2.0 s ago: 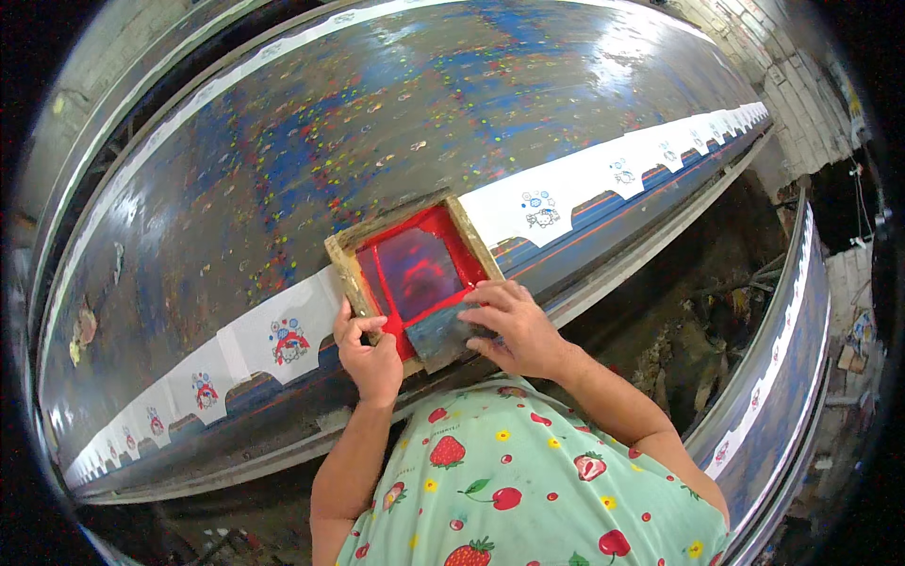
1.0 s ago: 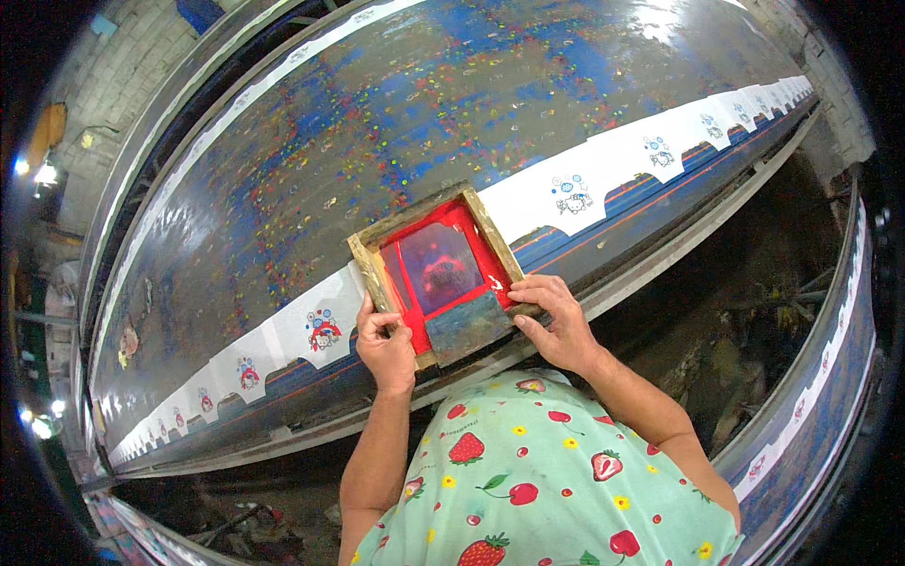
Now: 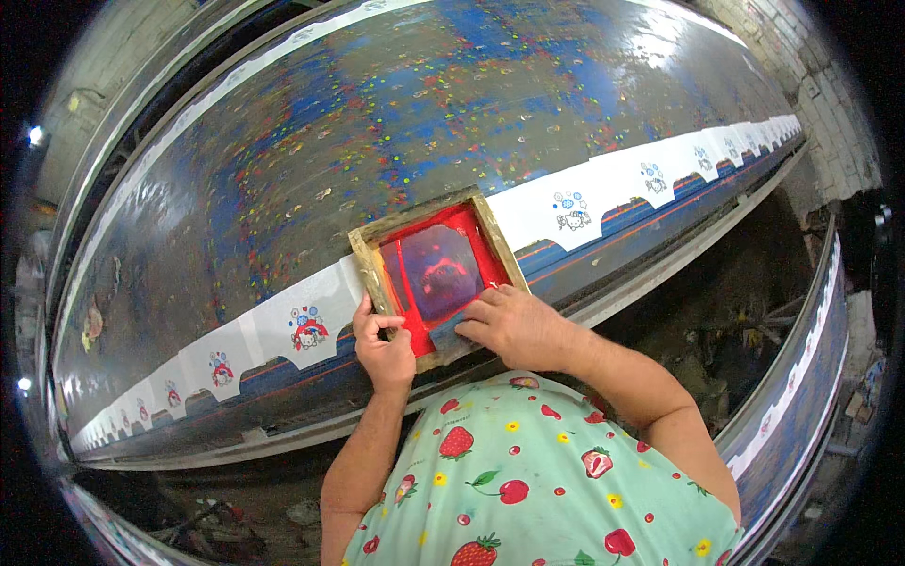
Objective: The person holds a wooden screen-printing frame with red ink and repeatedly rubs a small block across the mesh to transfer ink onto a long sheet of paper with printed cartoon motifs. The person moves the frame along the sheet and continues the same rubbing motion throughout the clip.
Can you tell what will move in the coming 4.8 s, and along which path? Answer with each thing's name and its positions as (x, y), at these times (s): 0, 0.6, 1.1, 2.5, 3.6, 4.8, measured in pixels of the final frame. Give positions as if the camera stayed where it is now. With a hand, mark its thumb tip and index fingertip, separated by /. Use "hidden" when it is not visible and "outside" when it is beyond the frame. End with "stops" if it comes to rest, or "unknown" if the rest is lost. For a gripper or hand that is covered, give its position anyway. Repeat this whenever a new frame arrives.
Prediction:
wooden screen-printing frame with red ink: (440, 276) (446, 282) (445, 276) (569, 221) (554, 232) (564, 226)
blue-grey squeegee block: (464, 333) (430, 229) (457, 312) (588, 270) (597, 267) (586, 253)
left hand: (400, 329)/(399, 325) (405, 328)/(407, 322) (406, 326)/(407, 319) (507, 274)/(507, 265) (520, 280)/(521, 276) (533, 271)/(537, 266)
right hand: (491, 345)/(467, 328) (457, 231)/(431, 222) (477, 329)/(454, 310) (662, 267)/(661, 259) (606, 286)/(599, 273) (602, 266)/(585, 250)

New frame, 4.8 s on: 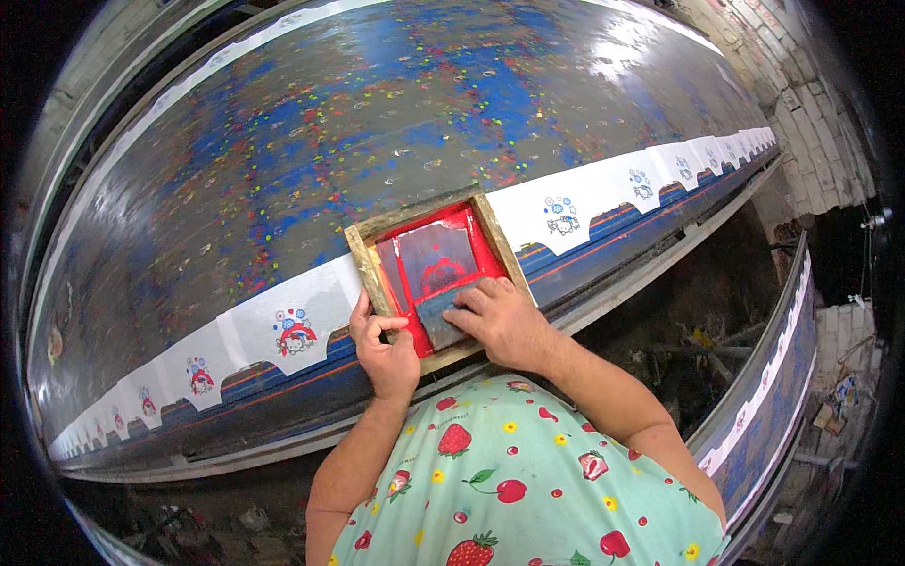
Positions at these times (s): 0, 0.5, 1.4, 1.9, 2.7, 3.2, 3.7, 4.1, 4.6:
wooden screen-printing frame with red ink: (440, 279) (438, 274) (555, 226) (539, 229) (551, 230) (552, 229) (562, 222) (609, 198) (637, 191)
blue-grey squeegee block: (454, 316) (470, 336) (572, 276) (596, 269) (560, 199) (575, 250) (594, 272) (625, 248) (653, 232)
left hand: (401, 329)/(403, 325) (394, 327)/(397, 322) (499, 273)/(501, 264) (508, 276)/(510, 268) (517, 274)/(525, 268) (520, 272)/(527, 266) (516, 270)/(521, 263) (573, 236)/(581, 232) (603, 229)/(609, 220)
right hand: (474, 330)/(452, 313) (499, 339)/(497, 311) (615, 274)/(620, 250) (615, 283)/(619, 260) (579, 205)/(558, 198) (590, 262)/(576, 246) (612, 280)/(611, 256) (651, 248)/(654, 226) (679, 234)/(681, 216)

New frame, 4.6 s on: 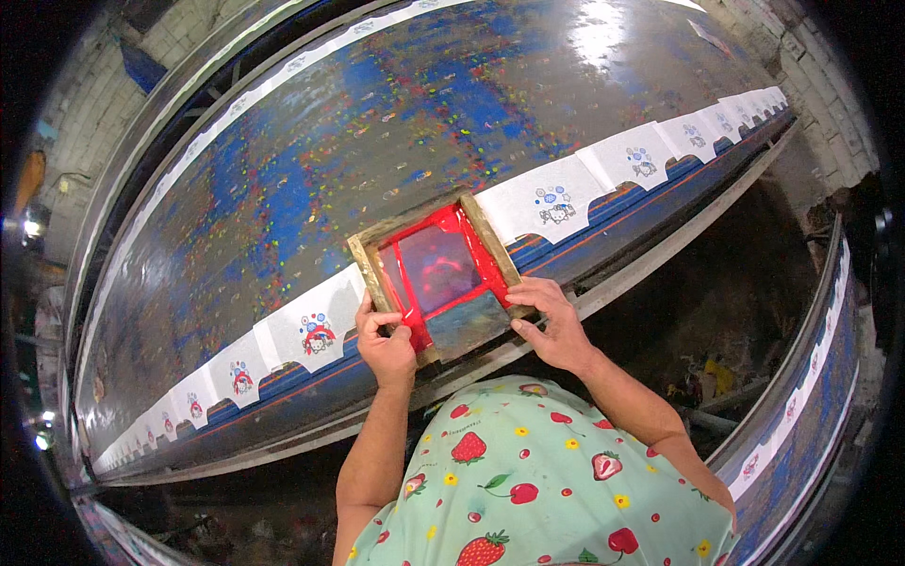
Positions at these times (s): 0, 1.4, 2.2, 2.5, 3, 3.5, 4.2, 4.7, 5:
wooden screen-printing frame with red ink: (437, 275) (445, 276) (445, 275) (441, 274) (511, 231) (552, 215) (544, 224) stops
blue-grey squeegee block: (468, 325) (439, 257) (464, 327) (464, 327) (538, 286) (579, 264) (585, 260) stops
left hand: (402, 326)/(400, 319) (411, 326)/(411, 320) (411, 326)/(412, 321) (408, 326)/(408, 321) (471, 282)/(471, 279) (510, 267)/(510, 258) (514, 274)/(513, 269) (517, 276)/(519, 271) (520, 273)/(522, 269)
right hand: (515, 324)/(510, 299) (461, 257)/(441, 255) (481, 341)/(462, 324) (493, 336)/(486, 309) (582, 284)/(581, 257) (624, 262)/(621, 236) (609, 284)/(601, 271) (607, 278)/(591, 268) (602, 268)/(588, 258)

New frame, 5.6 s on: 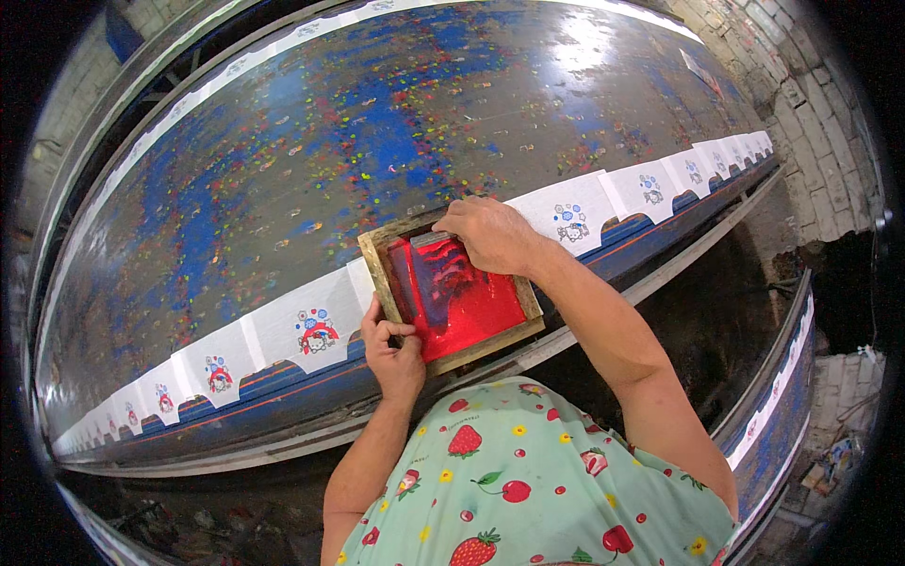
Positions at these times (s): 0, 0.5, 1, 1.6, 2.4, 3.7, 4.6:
wooden screen-printing frame with red ink: (450, 289) (449, 286) (445, 280) (552, 236) (566, 231) stops
blue-grey squeegee block: (443, 238) (462, 323) (476, 339) (574, 286) (584, 282) (586, 276) (569, 224)
left hand: (410, 337)/(410, 332) (410, 333)/(412, 330) (403, 330)/(405, 327) (506, 282)/(512, 275) (517, 279)/(518, 271) (523, 275)/(525, 271) (533, 273)/(536, 268)
right hand: (464, 237)/(444, 230) (481, 332)/(461, 316) (505, 341)/(505, 312) (611, 282)/(613, 258) (621, 277)/(627, 253) (607, 285)/(593, 275) (588, 228)/(571, 219)

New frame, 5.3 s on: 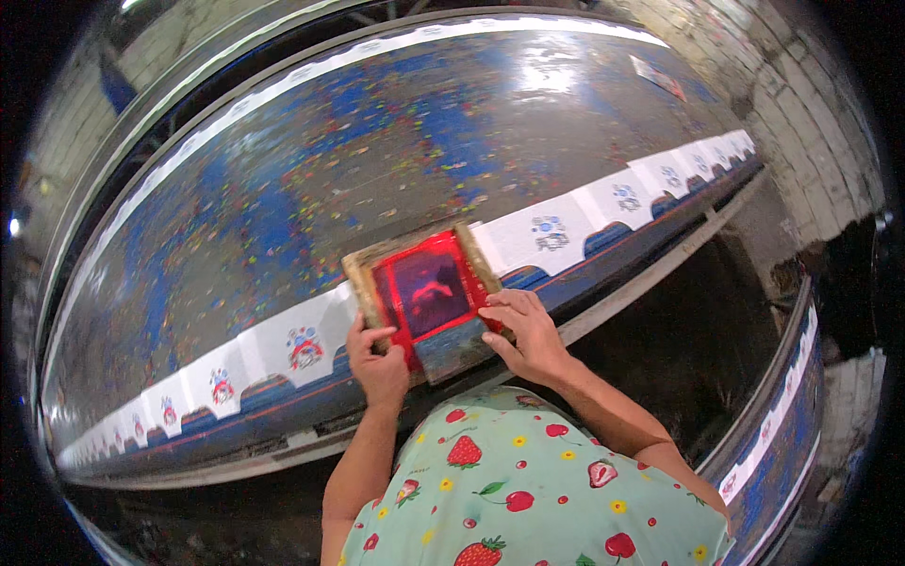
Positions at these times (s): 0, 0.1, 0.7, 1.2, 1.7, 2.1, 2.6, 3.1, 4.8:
wooden screen-printing frame with red ink: (426, 297) (428, 293) (540, 245) (547, 242) (540, 244) (541, 244) (540, 242) (543, 248) (628, 206)
blue-grey squeegee block: (454, 350) (460, 348) (568, 293) (571, 288) (582, 282) (574, 284) (578, 280) (540, 202) (647, 245)
left hand: (389, 347)/(389, 330) (392, 345)/(391, 332) (502, 294)/(503, 283) (503, 290)/(503, 279) (508, 290)/(510, 282) (510, 291)/(512, 284) (509, 293)/(513, 288) (511, 293)/(513, 287) (596, 249)/(598, 239)
right hand: (487, 341)/(485, 313) (504, 328)/(503, 304) (603, 285)/(603, 262) (610, 282)/(610, 262) (607, 289)/(610, 267) (592, 292)/(581, 282) (599, 284)/(584, 275) (561, 204)/(542, 198) (674, 243)/(677, 224)

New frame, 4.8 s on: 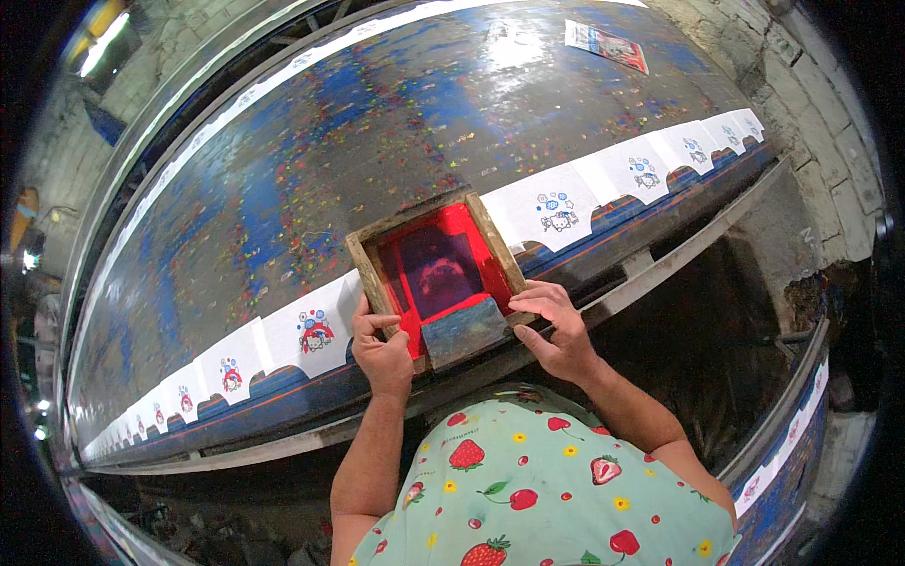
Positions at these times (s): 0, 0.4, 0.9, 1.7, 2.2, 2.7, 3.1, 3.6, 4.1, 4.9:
wooden screen-printing frame with red ink: (440, 276) (441, 273) (442, 273) (440, 274) (442, 272) (444, 271) (445, 277) (451, 260) (545, 215) (558, 217)
blue-grey squeegee block: (465, 333) (468, 325) (470, 324) (457, 324) (438, 272) (440, 276) (460, 330) (478, 320) (572, 271) (583, 267)
left hand: (398, 330)/(395, 321) (404, 322)/(402, 313) (405, 322)/(406, 314) (400, 326)/(397, 319) (393, 315)/(389, 305) (401, 316)/(402, 307) (408, 321)/(399, 299) (409, 318)/(406, 303) (502, 271)/(502, 258) (516, 270)/(516, 257)
right hand: (515, 330)/(514, 306) (522, 322)/(518, 300) (528, 314)/(524, 292) (486, 341)/(465, 327) (471, 259)/(446, 255) (476, 279)/(450, 271) (494, 346)/(469, 332) (532, 305)/(527, 281) (615, 263)/(613, 234) (631, 248)/(632, 228)

